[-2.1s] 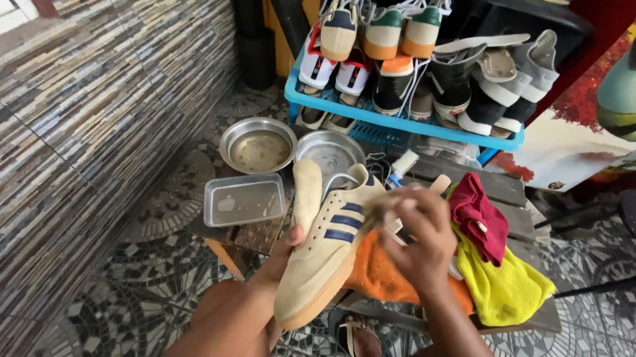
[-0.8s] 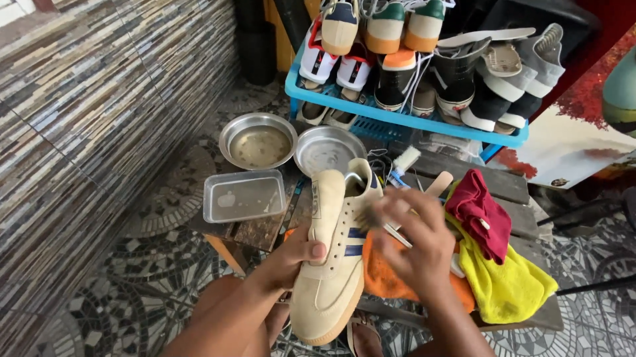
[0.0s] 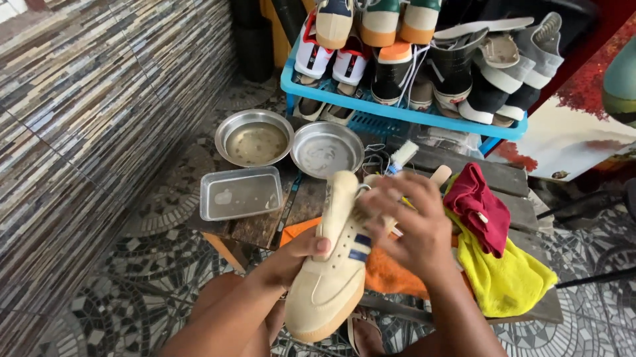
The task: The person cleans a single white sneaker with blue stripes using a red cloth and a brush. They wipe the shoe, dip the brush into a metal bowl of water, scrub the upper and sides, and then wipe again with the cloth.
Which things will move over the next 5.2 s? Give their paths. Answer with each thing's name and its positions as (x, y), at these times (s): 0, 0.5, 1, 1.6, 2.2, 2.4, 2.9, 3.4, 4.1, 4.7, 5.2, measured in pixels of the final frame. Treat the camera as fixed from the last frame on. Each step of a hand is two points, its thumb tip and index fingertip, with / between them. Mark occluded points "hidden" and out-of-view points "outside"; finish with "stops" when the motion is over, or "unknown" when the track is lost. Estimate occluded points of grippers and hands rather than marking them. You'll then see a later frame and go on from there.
cream sneaker with blue stripes: (333, 256) (330, 261) (329, 255) (329, 247) (328, 241) (327, 236) (326, 235) (321, 226) (325, 236) (328, 239) (333, 242)
small wooden scrub brush: (366, 210) (364, 225) (353, 247) (363, 220) (350, 223) (356, 220) (359, 218) (377, 198) (372, 204) (357, 236) (370, 208)
left hand: (333, 247)/(360, 245) (331, 250)/(363, 241) (325, 239)/(357, 238) (319, 232)/(353, 228) (316, 234)/(355, 220) (309, 224)/(346, 207) (308, 223)/(351, 209) (290, 214)/(341, 210) (304, 231)/(345, 220) (315, 233)/(350, 211) (322, 245)/(347, 217)
right hand: (368, 216)/(369, 199) (371, 242)/(371, 227) (355, 262)/(355, 240) (367, 226)/(374, 213) (362, 232)/(364, 217) (361, 231)/(373, 210) (363, 231)/(367, 214) (380, 210)/(392, 191) (374, 216)/(391, 194) (363, 250)/(369, 220) (373, 219)/(384, 198)

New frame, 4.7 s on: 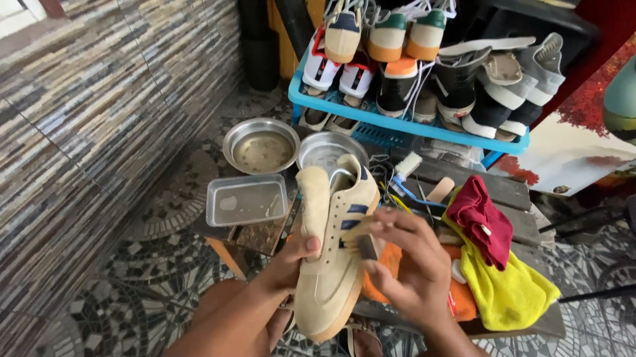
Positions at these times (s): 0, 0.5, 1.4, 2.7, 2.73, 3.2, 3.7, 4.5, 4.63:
cream sneaker with blue stripes: (333, 248) (337, 250) (340, 260) (342, 262) (342, 262) (338, 262) (339, 260) (326, 226) (329, 229)
small wooden scrub brush: (363, 245) (375, 219) (360, 256) (385, 222) (378, 227) (355, 268) (360, 249) (359, 239) (370, 244)
left hand: (321, 242)/(355, 221) (327, 253)/(351, 226) (336, 258)/(348, 212) (333, 260)/(354, 219) (332, 259)/(353, 219) (328, 261)/(349, 215) (330, 255)/(350, 217) (305, 219)/(339, 205) (302, 219)/(341, 213)
right hand: (368, 259)/(374, 230) (378, 229)/(388, 208) (356, 273)/(359, 249) (381, 243)/(380, 217) (375, 248)/(375, 226) (355, 269)/(361, 267) (368, 254)/(363, 256) (353, 250)/(364, 233) (371, 253)/(381, 226)

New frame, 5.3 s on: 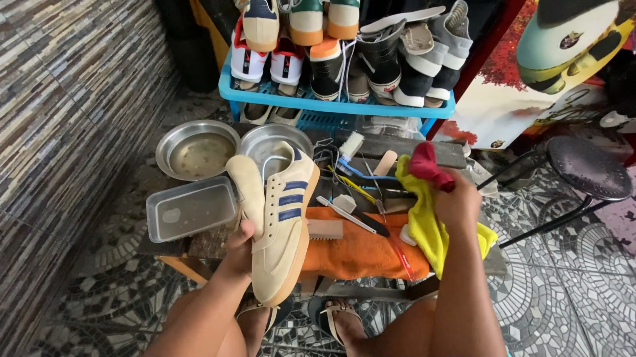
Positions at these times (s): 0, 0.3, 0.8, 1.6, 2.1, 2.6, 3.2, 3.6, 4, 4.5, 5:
cream sneaker with blue stripes: (281, 221) (284, 224) (301, 221) (327, 210) (321, 213) (321, 253) stops
red cloth: (430, 167) (430, 169) (404, 169) (398, 186) (395, 191) (426, 187) (352, 200) (353, 188) (343, 197) (339, 202) (340, 203)
left hand: (246, 222)/(288, 204) (253, 221)/(296, 212) (301, 225)/(300, 183) (361, 200)/(311, 175) (330, 173)/(301, 185) (352, 206)/(328, 168) (338, 208)/(327, 163) (320, 165)/(316, 131) (312, 179)/(298, 144) (310, 196)/(303, 165) (309, 213)/(305, 169)
right hand: (427, 186)/(435, 172) (434, 174)/(443, 170) (438, 166)/(438, 163) (411, 171)/(414, 167) (409, 172)/(410, 165) (445, 173)/(444, 164) (374, 194)/(377, 172) (387, 188)/(418, 139) (372, 180)/(394, 130) (363, 215)/(365, 174) (367, 212)/(366, 178)

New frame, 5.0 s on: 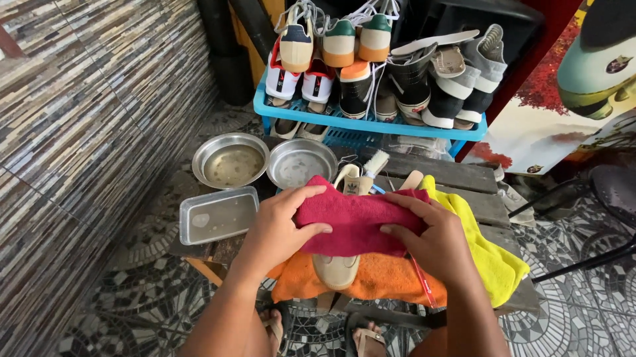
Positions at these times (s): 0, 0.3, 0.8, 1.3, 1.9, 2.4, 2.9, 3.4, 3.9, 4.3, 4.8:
cream sneaker with blue stripes: (337, 263) (337, 263) (337, 263) (337, 263) (337, 263) (341, 228) (342, 230) (313, 224) (324, 245) (317, 252) (317, 244)
red cloth: (358, 220) (356, 220) (355, 227) (355, 218) (395, 213) (414, 232) (386, 248) (400, 242) (364, 238) (350, 238) (360, 232)
left hand: (328, 227)/(327, 184) (325, 223)/(322, 194) (322, 199)/(326, 184) (327, 222)/(315, 205) (383, 290)/(377, 221) (347, 241)/(310, 204) (376, 222)/(326, 199) (307, 213)/(321, 205) (326, 246)/(330, 239) (324, 245)/(339, 231) (322, 237)/(321, 241)
right hand: (387, 231)/(388, 196) (386, 228)/(388, 204) (395, 217)/(387, 209) (383, 224)/(396, 205) (360, 247)/(414, 184) (399, 256)/(411, 208) (374, 265)/(380, 225) (394, 260)/(401, 217) (352, 245)/(359, 216) (348, 256)/(333, 229) (355, 232)/(363, 212)

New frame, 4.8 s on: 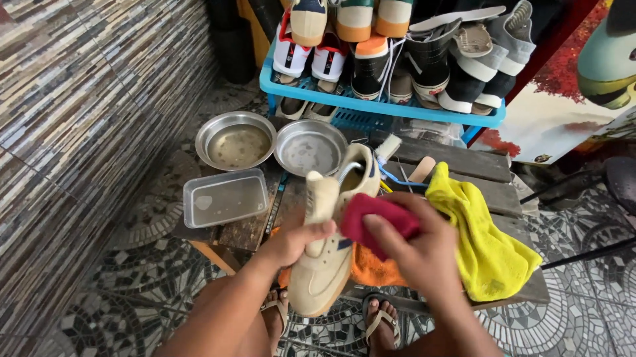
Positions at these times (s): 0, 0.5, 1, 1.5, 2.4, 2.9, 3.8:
cream sneaker with blue stripes: (329, 233) (325, 239) (319, 226) (316, 236) (319, 225) (313, 225) (311, 224)
red cloth: (376, 222) (354, 219) (398, 218) (342, 229) (327, 241) (380, 243) (393, 231)
left hand: (336, 227)/(334, 230) (342, 239)/(346, 212) (317, 211)/(327, 206) (328, 224)/(345, 208) (319, 197)/(338, 208) (309, 192)/(337, 205) (303, 185)/(334, 194)
right hand: (371, 222)/(379, 201) (354, 229)/(337, 221) (385, 239)/(392, 202) (346, 244)/(324, 238) (322, 267)/(324, 251) (369, 250)/(368, 221) (375, 250)/(388, 219)

